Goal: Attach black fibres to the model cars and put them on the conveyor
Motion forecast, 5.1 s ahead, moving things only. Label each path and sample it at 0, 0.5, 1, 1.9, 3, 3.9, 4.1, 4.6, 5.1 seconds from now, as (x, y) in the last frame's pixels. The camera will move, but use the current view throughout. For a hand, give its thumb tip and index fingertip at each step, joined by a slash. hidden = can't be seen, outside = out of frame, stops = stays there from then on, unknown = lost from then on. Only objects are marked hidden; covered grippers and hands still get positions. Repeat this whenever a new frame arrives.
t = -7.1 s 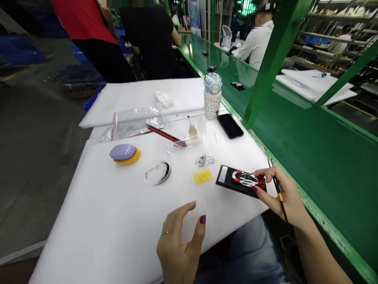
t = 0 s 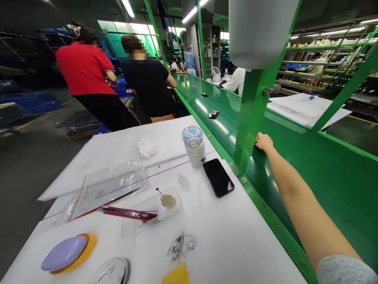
red and white model car on black base: hidden (289, 183) outside outside outside outside outside outside outside
black tweezers with yellow band: hidden hidden outside hidden outside (178, 214) (185, 203) (185, 201) (183, 207)
glue needle with round dark head: (161, 194) (161, 194) (161, 194) hidden hidden (154, 198) stops
right hand: (252, 141)/(256, 138) (294, 183)/(299, 181) outside unknown

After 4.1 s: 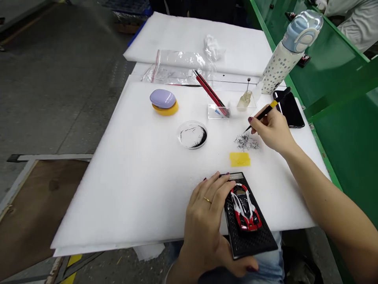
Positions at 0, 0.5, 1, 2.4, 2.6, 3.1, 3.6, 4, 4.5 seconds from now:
black tweezers with yellow band: (268, 110) (265, 110) (272, 109) (297, 149) (288, 150) (288, 150) (298, 176) (287, 185) (287, 184)
tiny black fibre: hidden hidden hidden (264, 172) (260, 173) (261, 172) (253, 176) (243, 183) (244, 183)
left hand: (262, 280)/(235, 185) (249, 232)/(234, 183) outside/(236, 185) (260, 278)/(234, 184) (235, 217)/(234, 184) (229, 210)/(233, 183) (264, 272)/(239, 187) (256, 270)/(242, 192) (260, 268)/(243, 194)
right hand: (247, 119)/(253, 121) (248, 121)/(253, 122) (246, 119)/(255, 122) (267, 163)/(275, 164) (257, 162)/(273, 162) (259, 161)/(274, 161) (269, 171)/(280, 176) (256, 184)/(270, 188) (255, 188)/(268, 190)

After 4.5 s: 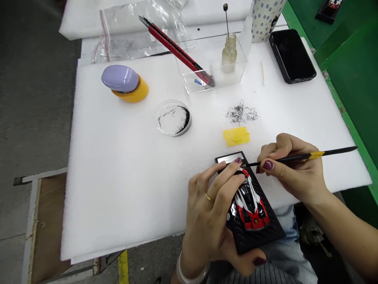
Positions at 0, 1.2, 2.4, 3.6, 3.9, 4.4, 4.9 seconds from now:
red and white model car on black base: (249, 203) (249, 205) (264, 202) stops
black tweezers with yellow band: (302, 157) (300, 140) (302, 185) (298, 186) stops
tiny black fibre: (243, 165) (240, 144) (248, 182) (246, 183) stops
left hand: (275, 263)/(245, 178) (244, 226)/(221, 171) (229, 194)/(225, 172) (229, 189)/(227, 171) (231, 190)/(226, 172) (225, 189)/(227, 171) (227, 189)/(227, 172)
right hand: (259, 169)/(275, 168) (262, 145)/(277, 147) (278, 180)/(291, 189) (273, 178)/(290, 192) stops

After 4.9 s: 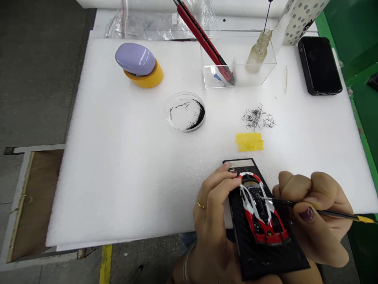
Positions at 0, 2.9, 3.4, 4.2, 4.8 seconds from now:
red and white model car on black base: (262, 213) outside outside hidden hidden
red and white model car on black base: (373, 81) outside (254, 213) (248, 203) (247, 203)
black tweezers with yellow band: (325, 211) hidden (287, 251) (315, 229) (338, 211)
glue needle with round dark head: (267, 16) hidden hidden hidden (275, 196)
left hand: (237, 200)/(240, 181) (228, 181)/(221, 161) (244, 219)/(244, 186) (244, 235)/(244, 172) (244, 226)/(244, 173)
right hand: (301, 198)/(310, 216) outside (263, 234)/(271, 237) unknown

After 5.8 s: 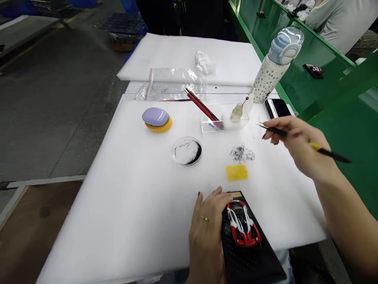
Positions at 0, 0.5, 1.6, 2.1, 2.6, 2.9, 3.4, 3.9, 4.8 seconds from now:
red and white model car on black base: (246, 230) (243, 219) (242, 215) (241, 214) (241, 214) (241, 215) (241, 216) (241, 217) (248, 232)
black tweezers with yellow band: (306, 143) (275, 136) (273, 136) (273, 135) (273, 134) (275, 133) (281, 131) (276, 134) (277, 168)
left hand: (227, 221)/(232, 198) (225, 213)/(237, 199) (226, 204)/(237, 200) (226, 204)/(237, 199) (226, 206)/(237, 199) (226, 205)/(237, 200) (228, 206)/(237, 199) (228, 207)/(237, 200) (237, 216)/(239, 201)
right hand: (294, 124)/(263, 124) (248, 144)/(258, 149) (245, 144)/(257, 146) (247, 142)/(258, 145) (244, 141)/(257, 144) (245, 139)/(258, 143) (252, 136)/(263, 141) (244, 139)/(255, 145) (244, 177)/(256, 180)

